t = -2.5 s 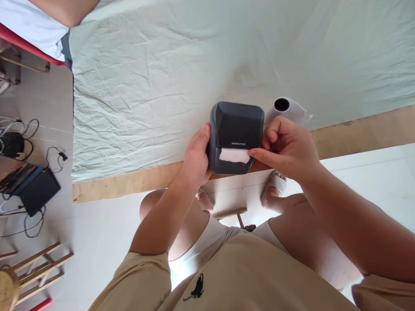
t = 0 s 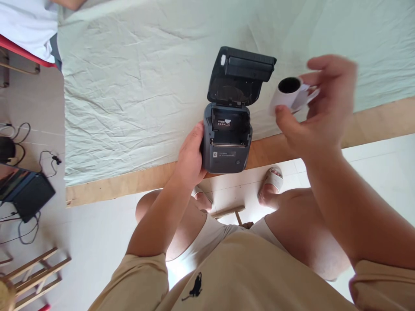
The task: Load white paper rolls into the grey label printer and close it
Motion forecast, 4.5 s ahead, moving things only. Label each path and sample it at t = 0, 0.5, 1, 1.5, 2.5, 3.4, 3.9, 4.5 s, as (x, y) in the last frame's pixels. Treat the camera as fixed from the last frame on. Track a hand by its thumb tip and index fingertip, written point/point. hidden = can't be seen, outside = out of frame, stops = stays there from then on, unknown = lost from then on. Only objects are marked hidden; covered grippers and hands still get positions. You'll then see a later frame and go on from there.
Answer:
thin white paper roll with wide black core: (286, 96) (235, 121) (227, 133) hidden hidden hidden hidden hidden
left hand: (201, 114)/(216, 128) (211, 121)/(220, 129) (225, 134)/(218, 120) (229, 147)/(217, 120) (225, 125)/(223, 123) (213, 121)/(224, 122) (205, 116)/(217, 126) (200, 118)/(216, 124)
right hand: (269, 117)/(289, 75) (246, 123)/(232, 123) (237, 141)/(236, 138) (262, 120)/(258, 86) (235, 136)/(232, 108) (236, 140)/(234, 107) (237, 139)/(234, 107) (235, 142)/(246, 101)

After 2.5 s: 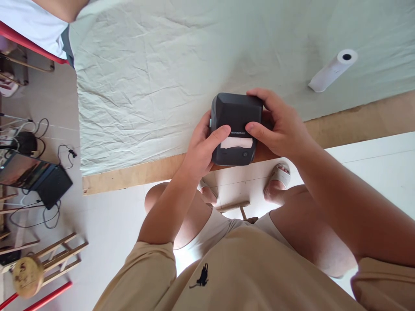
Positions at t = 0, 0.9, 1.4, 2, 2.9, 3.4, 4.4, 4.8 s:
thin white paper roll with wide black core: hidden hidden hidden hidden (249, 113) (287, 89) (276, 93) (276, 93)
left hand: (232, 115)/(230, 113) (220, 110)/(231, 113) (211, 106)/(224, 117) (206, 109)/(223, 115) (208, 110)/(221, 118) (202, 111)/(220, 117) (203, 110)/(219, 118) (208, 108)/(222, 118)
right hand: (242, 128)/(239, 98) (244, 131)/(242, 97) (244, 130)/(242, 97) (243, 133)/(254, 90) (265, 118)/(250, 94) (264, 106)/(276, 92) (306, 86)/(348, 32) (275, 113)/(280, 57)

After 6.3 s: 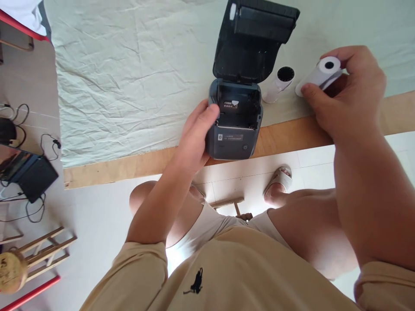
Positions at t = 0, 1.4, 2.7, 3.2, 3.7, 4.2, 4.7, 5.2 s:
white paper roll with narrow core: (320, 75) (340, 94) (234, 116) hidden hidden hidden (235, 111) (388, 13)
left hand: (205, 88)/(229, 104) (220, 102)/(223, 106) (230, 134)/(214, 93) (225, 112)/(224, 100) (212, 101)/(222, 96) (197, 95)/(210, 115) (203, 90)/(222, 114) (196, 93)/(224, 111)
right hand: (297, 97)/(310, 65) (297, 130)/(347, 88) (278, 98)/(295, 43) (244, 124)/(269, 130) (240, 119)/(269, 130) (242, 132)/(276, 120) (250, 106)/(245, 111) (356, 29)/(348, 22)

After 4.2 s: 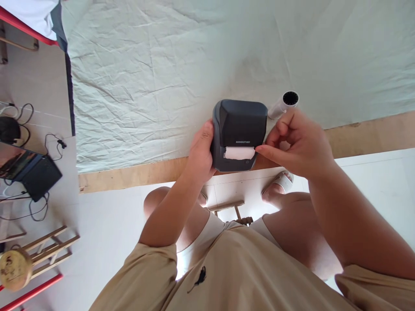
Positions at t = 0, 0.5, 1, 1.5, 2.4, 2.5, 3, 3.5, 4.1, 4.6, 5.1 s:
thin white paper roll with wide black core: (285, 105) (285, 105) (285, 105) (285, 105) (301, 99) (309, 104) (243, 130) (243, 136) hidden hidden hidden
white paper roll with narrow core: hidden (247, 135) (376, 73) (322, 92) (324, 92) stops
left hand: (211, 115)/(221, 132) (218, 112)/(232, 131) (209, 112)/(233, 126) (213, 111)/(235, 123) (222, 120)/(233, 122) (235, 129)/(232, 120) (238, 133)/(234, 121) (241, 145)/(218, 105) (242, 146)/(223, 108) (220, 116)/(230, 117) (220, 113)/(221, 133)
right hand: (250, 149)/(281, 139) (258, 127)/(254, 130) (352, 73)/(345, 65) (304, 104)/(324, 75) (285, 118)/(306, 77) (284, 123)/(308, 96) (256, 128)/(243, 136) (270, 133)/(275, 120) (254, 136)/(254, 105) (250, 137)/(249, 106) (254, 138)/(257, 116)

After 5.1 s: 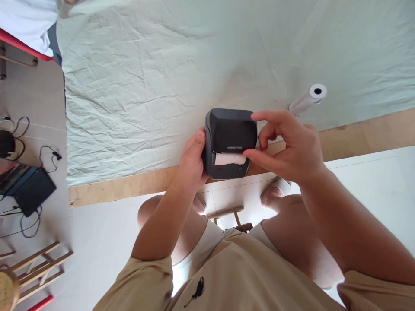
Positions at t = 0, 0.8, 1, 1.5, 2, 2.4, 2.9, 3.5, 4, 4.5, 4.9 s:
thin white paper roll with wide black core: hidden (238, 142) (287, 107) (275, 117) (270, 122) stops
white paper roll with narrow core: (309, 99) (309, 99) (309, 99) (309, 99) (309, 99) (303, 105) (243, 133) (229, 147) hidden hidden hidden
left hand: (209, 122)/(212, 141) (221, 129)/(228, 128) (220, 127)/(221, 123) (219, 127)/(221, 122) (220, 128)/(220, 124) (219, 129)/(219, 127) (220, 131)/(223, 124) (236, 158)/(221, 125) (233, 154)/(207, 112) (222, 143)/(220, 128) (223, 134)/(223, 128)
right hand: (243, 145)/(245, 124) (248, 146)/(237, 136) (272, 125)/(267, 98) (256, 127)/(265, 112) (303, 104)/(316, 73) (290, 112)/(298, 82) (247, 130)/(238, 128) (244, 147)/(248, 156) (263, 144)/(267, 146) (235, 149)/(266, 157) (233, 146)/(266, 155)

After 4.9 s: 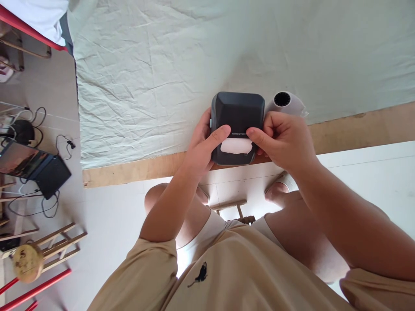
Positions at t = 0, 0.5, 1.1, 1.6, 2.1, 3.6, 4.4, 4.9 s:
thin white paper roll with wide black core: (280, 105) (280, 105) (280, 105) (280, 105) (280, 105) (295, 89) (243, 115) (235, 127)
white paper roll with narrow core: hidden hidden (236, 131) (241, 128) (383, 50) hidden (324, 80) (324, 80)
left hand: (229, 116)/(229, 112) (201, 106)/(221, 123) (207, 104)/(220, 122) (208, 107)/(228, 119) (201, 106)/(226, 102) (221, 112)/(226, 110) (229, 130)/(225, 104) (236, 124)/(225, 103)
right hand: (238, 131)/(273, 141) (241, 142)/(272, 140) (263, 114)/(273, 129) (247, 127)/(239, 117) (377, 54)/(350, 14) (280, 112)/(303, 70) (255, 118)/(238, 118) (244, 138)/(234, 141)

